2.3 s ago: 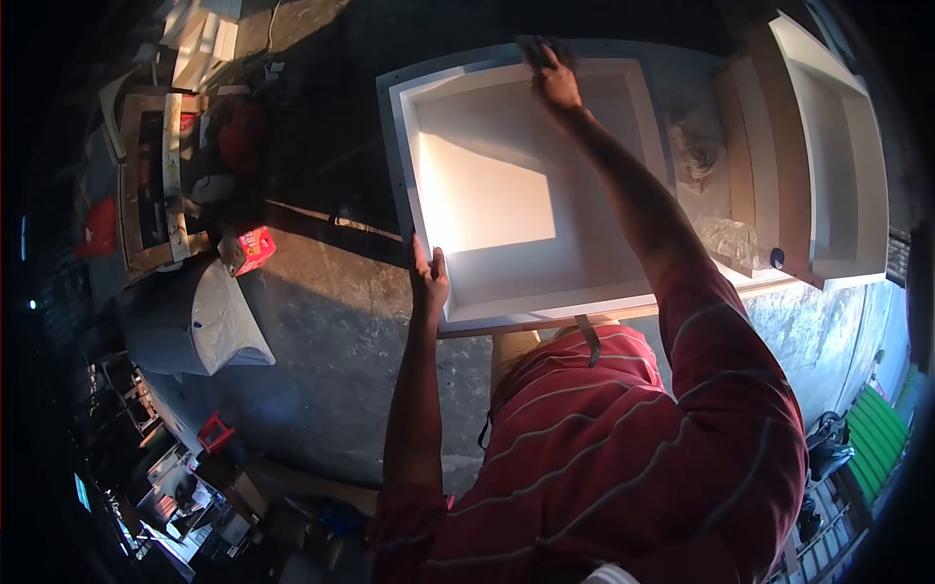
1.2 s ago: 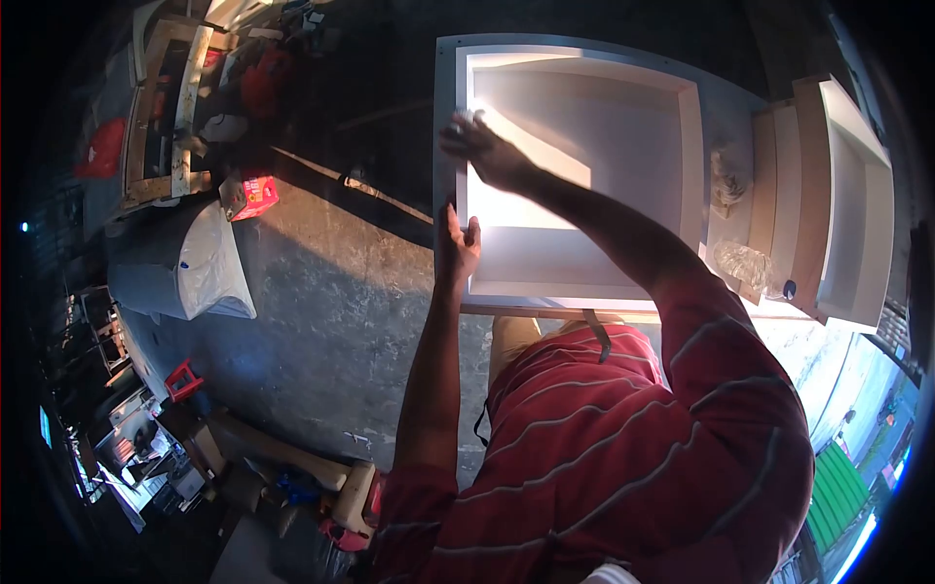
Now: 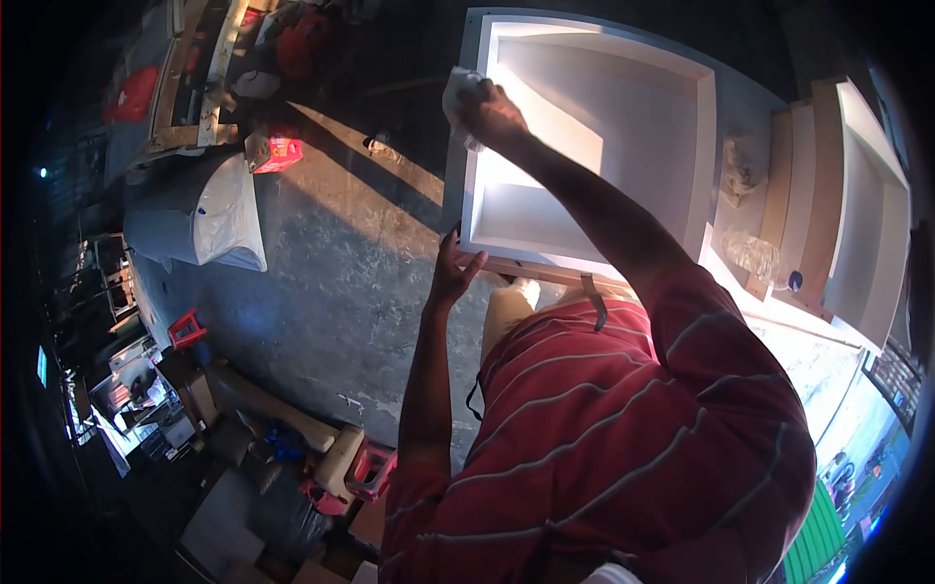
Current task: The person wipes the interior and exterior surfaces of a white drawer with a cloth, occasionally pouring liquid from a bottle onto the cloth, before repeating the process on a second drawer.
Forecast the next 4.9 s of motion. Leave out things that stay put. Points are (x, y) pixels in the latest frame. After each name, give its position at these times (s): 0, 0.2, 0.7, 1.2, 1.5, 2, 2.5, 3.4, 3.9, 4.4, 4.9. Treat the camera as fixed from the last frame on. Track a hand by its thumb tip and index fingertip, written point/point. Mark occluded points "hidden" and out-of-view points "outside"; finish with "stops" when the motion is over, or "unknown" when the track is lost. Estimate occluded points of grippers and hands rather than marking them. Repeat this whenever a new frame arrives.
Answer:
white ribbed cloth: (462, 102) (460, 155) (464, 194) (474, 233) (622, 249) (613, 250) (702, 269) (718, 118) (712, 170) (709, 210) (701, 84)
left hand: (485, 251)/(464, 219) (489, 250)/(472, 227) (466, 247)/(466, 222) (490, 175)/(472, 158) (486, 176)/(468, 158) (482, 175)/(465, 160) (477, 175)/(456, 158) (479, 181)/(457, 166) stops
right hand: (463, 112)/(462, 98) (458, 174)/(453, 159) (455, 231)/(452, 206) (489, 250)/(485, 232) (625, 268)/(629, 255) (612, 271)/(621, 255) (695, 295)/(708, 283) (712, 122)/(718, 104) (710, 189)/(717, 164) (705, 233)/(709, 212) (696, 93)/(705, 82)

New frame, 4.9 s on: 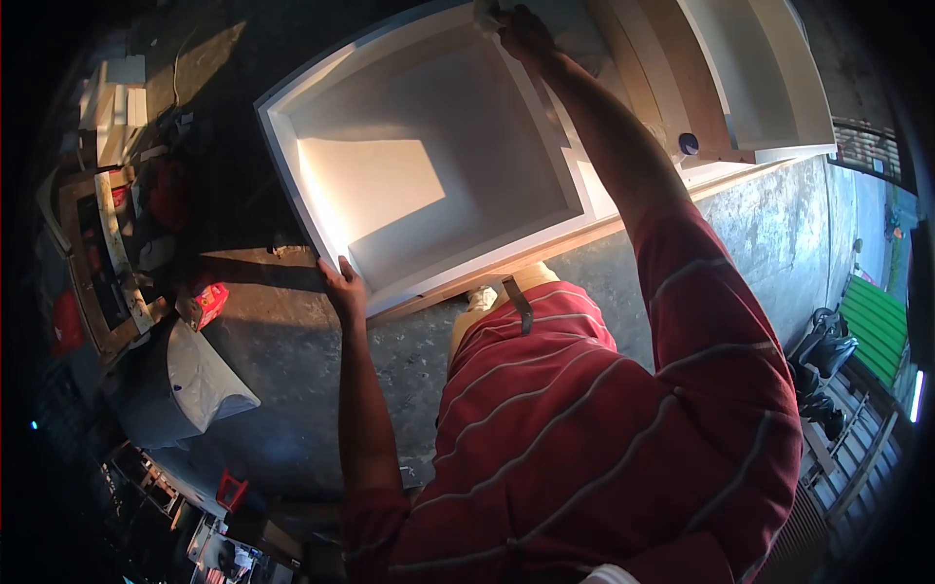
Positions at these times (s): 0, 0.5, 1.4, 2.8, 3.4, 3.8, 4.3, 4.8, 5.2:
white ribbed cloth: (489, 18) (581, 193) (436, 147) (453, 42) (298, 109) (341, 213) (320, 179) (366, 122) (348, 234)
right hand: (489, 30)/(493, 13) (593, 223)/(585, 200) (446, 171)/(446, 148) (446, 76)/(447, 53) (295, 128)/(297, 121) (355, 228)/(344, 220) (328, 187)/(321, 183) (371, 121)/(359, 116) (361, 247)/(352, 246)

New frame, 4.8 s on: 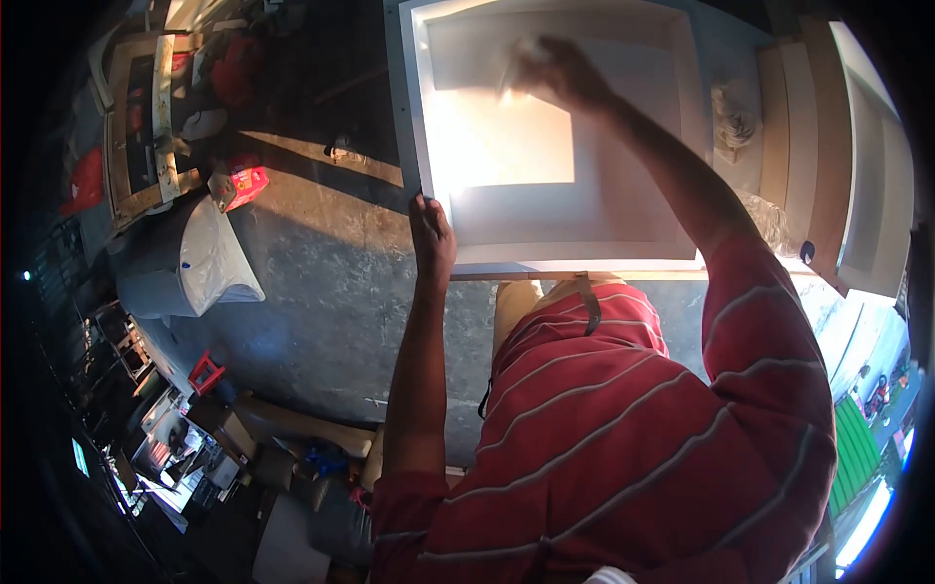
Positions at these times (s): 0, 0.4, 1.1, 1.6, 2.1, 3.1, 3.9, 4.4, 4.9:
white ribbed cloth: (520, 69) (457, 178) (636, 241) (497, 244) (469, 263) (582, 243) (605, 213) (533, 109) (606, 46)
right hand: (527, 71)/(515, 59) (467, 197)/(456, 191) (611, 233)/(599, 231) (512, 237)/(512, 236) (485, 265)/(469, 258) (585, 238)/(583, 237) (607, 211)/(600, 199) (544, 126)/(536, 104) (609, 54)/(612, 36)

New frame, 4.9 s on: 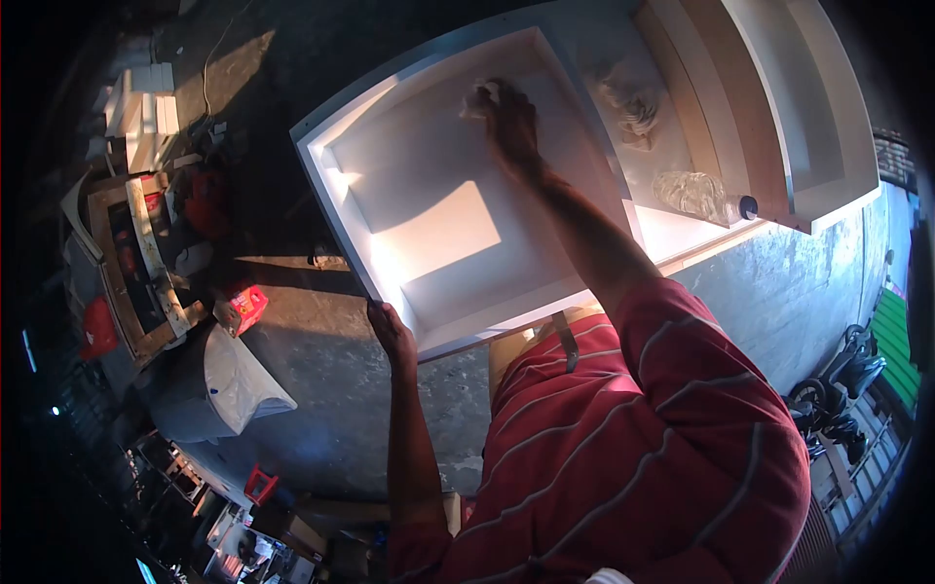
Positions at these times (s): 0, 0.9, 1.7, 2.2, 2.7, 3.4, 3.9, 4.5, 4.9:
white ribbed cloth: (479, 101) (494, 49) (541, 26) outside (488, 51) (495, 55) (500, 60) stops
left hand: (385, 300)/(371, 292) (470, 40)/(464, 35) stops
right hand: (485, 106)/(480, 88) (515, 38)/(504, 38) (540, 35)/(541, 34) (560, 6)/outside (534, 43)/(523, 39) (512, 36)/(521, 32) (507, 39)/(511, 37) (507, 36)/(513, 30) (522, 38)/(508, 36)

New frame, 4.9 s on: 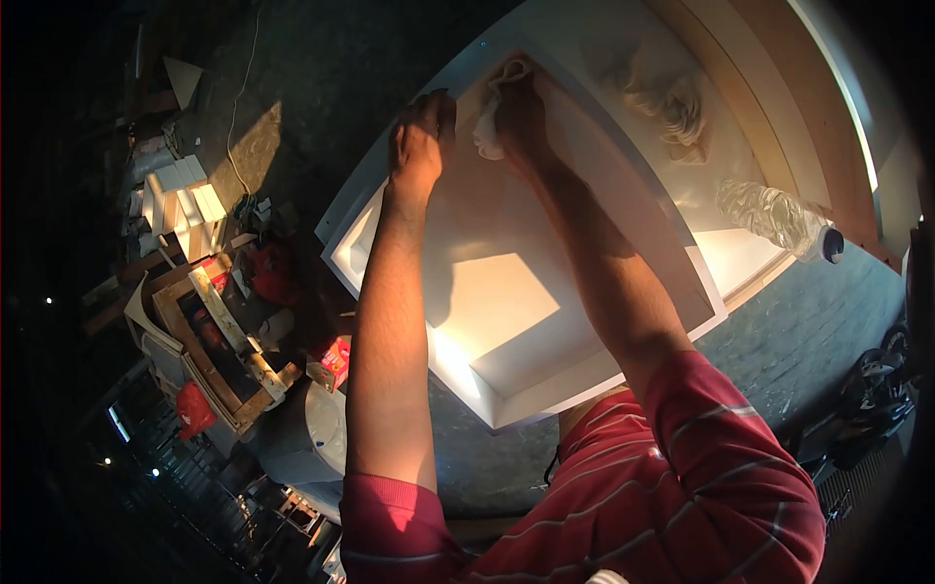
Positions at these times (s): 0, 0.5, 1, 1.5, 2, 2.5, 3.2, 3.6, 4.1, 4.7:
white ribbed cloth: (494, 108) (481, 149) (472, 102) (476, 111) (474, 115) (484, 129) (468, 125) (474, 130) (484, 125) (478, 122)
right hand: (509, 68)/(493, 68) (479, 117)/(488, 94) (505, 66)/(494, 65) (467, 109)/(521, 71) (475, 106)/(499, 71) (485, 124)/(501, 96) (470, 119)/(498, 78) (475, 136)/(516, 75) (484, 130)/(518, 75) (484, 106)/(494, 81)

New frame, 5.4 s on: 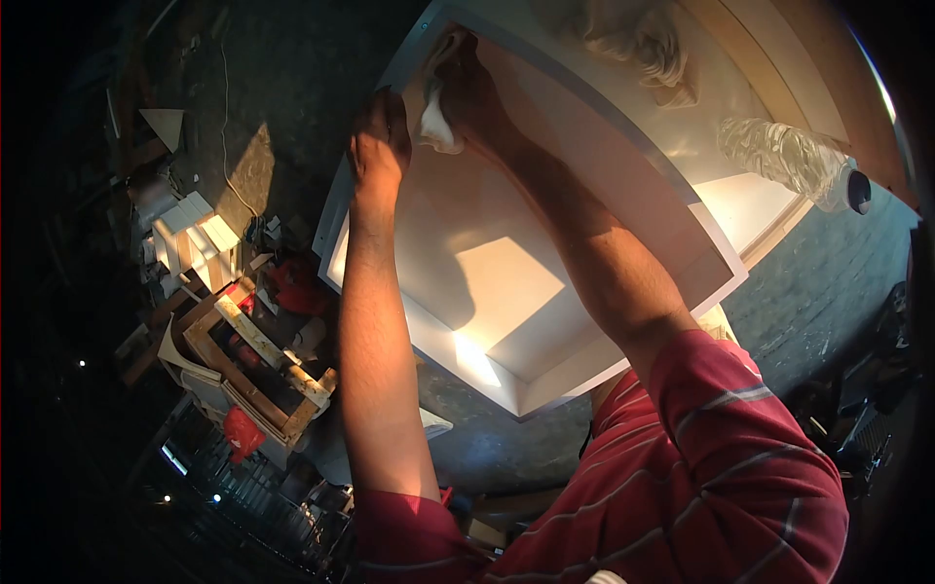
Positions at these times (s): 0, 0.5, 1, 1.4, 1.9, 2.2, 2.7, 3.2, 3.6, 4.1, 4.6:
white ribbed cloth: (435, 105) (432, 108) (428, 109) (440, 100) (435, 122) (568, 197) (829, 362) (855, 260) (853, 293) (828, 320) (858, 311)
clear plastic bottle with blue cap: (787, 161) (787, 161) (787, 161) (787, 161) (787, 161) (787, 161) (787, 161) (805, 162) (829, 214) (822, 241) (823, 209)
left hand: (393, 94)/(389, 84) (396, 93)/(390, 83) (396, 93)/(391, 89) (397, 92)/(386, 84) (396, 93)/(386, 82) (397, 99)/(388, 76) (810, 207)/(813, 135) (809, 192)/(817, 134) (828, 248)/(851, 187) (820, 285)/(856, 253) (818, 235)/(848, 188)
right hand: (427, 61)/(435, 58) (405, 76)/(444, 49) (414, 97)/(450, 30) (435, 69)/(464, 41) (418, 101)/(433, 77) (580, 158)/(548, 185) (845, 354)/(834, 329) (865, 260)/(871, 197) (861, 287)/(889, 242) (840, 316)/(837, 297) (873, 303)/(865, 278)

